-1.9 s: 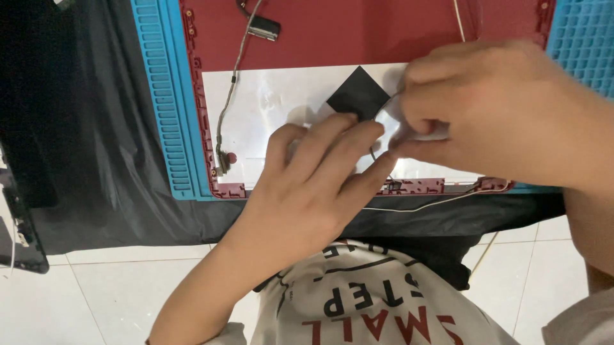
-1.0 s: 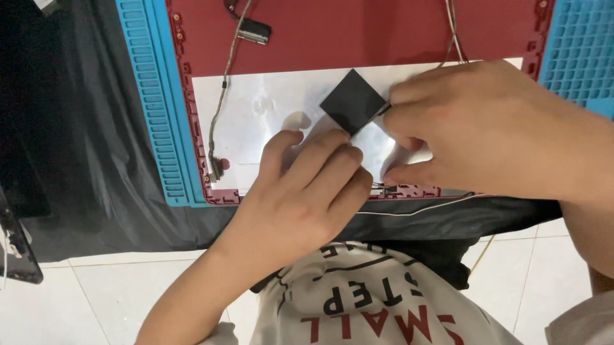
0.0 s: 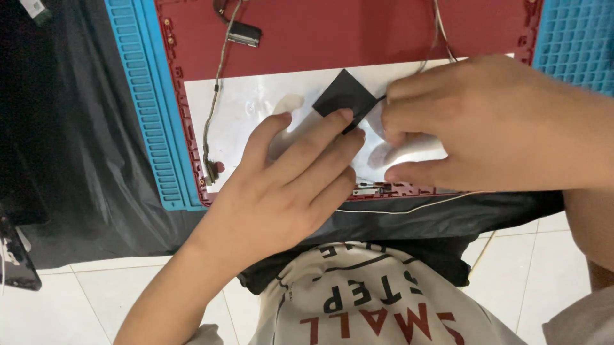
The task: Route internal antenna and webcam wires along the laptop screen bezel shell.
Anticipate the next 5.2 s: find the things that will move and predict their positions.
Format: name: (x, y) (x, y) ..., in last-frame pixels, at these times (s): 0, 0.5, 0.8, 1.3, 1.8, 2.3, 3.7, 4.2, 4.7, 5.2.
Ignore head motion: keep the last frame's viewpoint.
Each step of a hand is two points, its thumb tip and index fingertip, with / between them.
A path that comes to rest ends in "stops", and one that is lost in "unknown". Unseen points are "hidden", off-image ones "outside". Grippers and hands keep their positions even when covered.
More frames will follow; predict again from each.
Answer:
thin grey-and-black webcam cable: (374, 103) (353, 112) (327, 103) (319, 106) (316, 108) (316, 108) (312, 106) (304, 102) (289, 95) (283, 93)
left hand: (336, 184)/(334, 172) (325, 198)/(337, 180) (314, 197)/(330, 183) (312, 193)/(326, 176) (313, 205)/(324, 183) (317, 213)/(328, 191) (320, 216)/(332, 193) (315, 204)/(327, 186) (306, 195)/(322, 178) (309, 189)/(317, 180)
right hand: (401, 177)/(403, 137) (388, 195)/(384, 173) (373, 190)/(377, 171) (366, 185)/(372, 165) (362, 188)/(372, 165) (358, 184)/(372, 163) (358, 183)/(369, 159) (350, 186)/(370, 165) (353, 185)/(376, 166) (349, 186)/(368, 164)

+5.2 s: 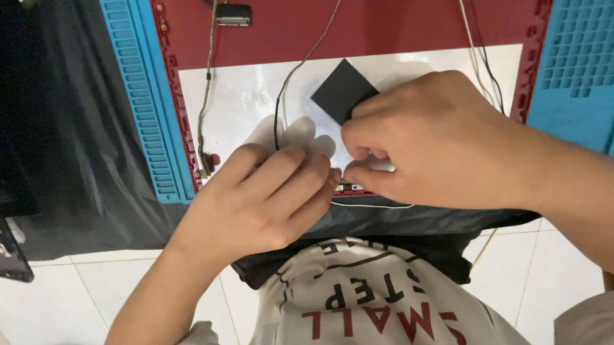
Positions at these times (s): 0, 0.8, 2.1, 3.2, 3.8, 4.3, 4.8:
thin grey-and-black webcam cable: (287, 81) (263, 98) (249, 100) (256, 104) (258, 105) (251, 103) (262, 102)
left hand: (312, 183)/(321, 174) (302, 206)/(317, 183) (286, 211)/(293, 186) (278, 218)/(291, 193) (282, 215)/(299, 190) (278, 205)/(290, 191) (273, 194)/(280, 187)
right hand: (354, 180)/(374, 158) (342, 189)/(369, 152) (329, 187)/(336, 156) (329, 179)/(340, 153) (326, 184)/(335, 151) (329, 185)/(334, 149) (332, 194)/(347, 151)

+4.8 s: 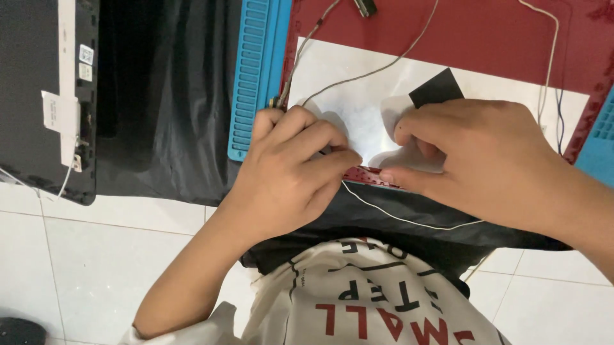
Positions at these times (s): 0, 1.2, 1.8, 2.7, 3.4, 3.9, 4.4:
thin grey-and-black webcam cable: (349, 80) (352, 79) (356, 95) (354, 97) (340, 72) (340, 66) (341, 67)
left hand: (339, 172)/(352, 165) (330, 173)/(331, 161) (325, 201)/(342, 179) (323, 203)/(340, 179) (321, 161)/(331, 154) (317, 155)/(330, 144) (309, 168)/(321, 153)
right hand: (387, 185)/(412, 147) (378, 176)/(381, 143) (378, 174)/(381, 143) (369, 187)/(379, 147) (371, 170)/(382, 153) (362, 170)/(380, 146) (353, 177)/(382, 146)

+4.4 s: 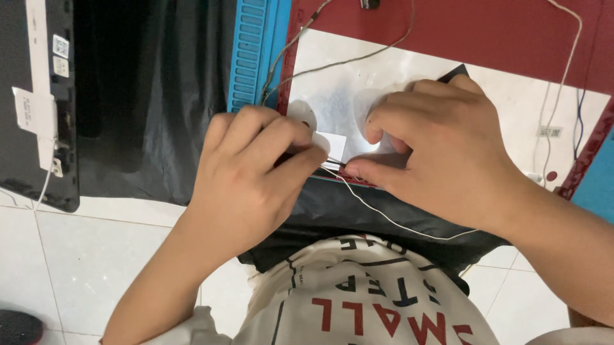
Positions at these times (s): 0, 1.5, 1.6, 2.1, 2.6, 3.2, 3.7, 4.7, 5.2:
thin grey-and-black webcam cable: (341, 63) (331, 67) (334, 67) (336, 66) (347, 75) (347, 68) (343, 66) (343, 80) (340, 76)
left hand: (307, 169)/(319, 152) (288, 163)/(301, 144) (287, 162)/(299, 147) (292, 161)/(295, 153) (293, 169)/(290, 164) (291, 158)/(289, 155) (289, 153)/(289, 146) (277, 171)/(277, 162) (269, 165)/(273, 151)
right hand: (351, 177)/(382, 146) (345, 162)/(380, 146) (351, 163)/(383, 142) (349, 202)/(328, 171) (348, 208)/(330, 175) (346, 208)/(324, 172) (344, 213)/(319, 167) (336, 212)/(311, 170) (336, 212)/(311, 165)

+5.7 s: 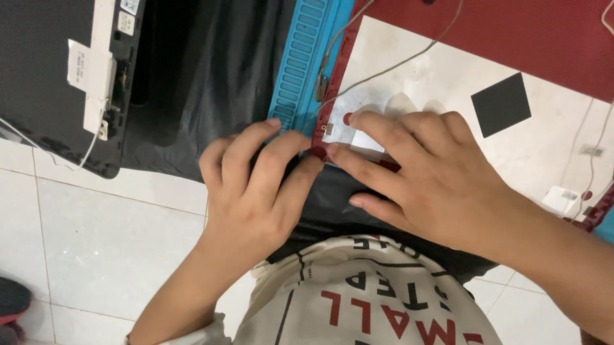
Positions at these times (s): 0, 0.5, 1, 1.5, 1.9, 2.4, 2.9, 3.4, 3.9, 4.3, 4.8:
thin grey-and-black webcam cable: (390, 69) (397, 72) (392, 68) (385, 68) (419, 54) (453, 71) (465, 73) (463, 65) (468, 70) (468, 70) (462, 72)
left hand: (303, 174)/(310, 158) (302, 157)/(307, 144) (308, 154)/(316, 137) (302, 187)/(314, 155) (304, 188)/(316, 157) (306, 187)/(321, 156) (313, 193)/(321, 158) (323, 191)/(318, 160) (308, 199)/(309, 170) (311, 192)/(323, 160) (308, 179)/(316, 158)
right hand: (355, 204)/(339, 154) (355, 203)/(331, 160) (354, 208)/(329, 157) (381, 201)/(340, 157) (332, 158)/(302, 142) (345, 151)/(338, 142) (334, 151)/(355, 147) (333, 137)/(348, 129) (327, 140)/(344, 129) (323, 139)/(338, 125) (334, 139)/(334, 130)

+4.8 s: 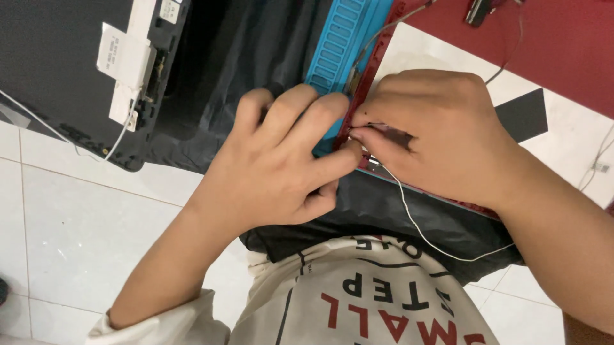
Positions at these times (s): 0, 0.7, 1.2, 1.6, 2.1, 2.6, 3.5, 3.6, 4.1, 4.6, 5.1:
thin grey-and-black webcam cable: (499, 73) (498, 69) (500, 66) (501, 65) (501, 63) (504, 65) (503, 65) (502, 64) (510, 63) (519, 55) (518, 47)
left hand: (331, 171)/(344, 149) (327, 187)/(346, 148) (321, 173)/(347, 122) (320, 173)/(344, 125) (317, 173)/(341, 123) (321, 174)/(344, 132) (322, 174)/(342, 135) (323, 172)/(344, 132) (325, 167)/(346, 130) (327, 170)/(345, 131) (327, 164)/(348, 124)
right hand: (361, 132)/(364, 122) (358, 123)/(365, 108) (363, 118)/(372, 106) (364, 120)/(372, 107) (366, 119)/(380, 106) (362, 116)/(380, 110) (361, 119)/(383, 113) (365, 119)/(382, 114) (367, 117)/(386, 106) (368, 106)/(386, 97) (370, 100)/(380, 85)

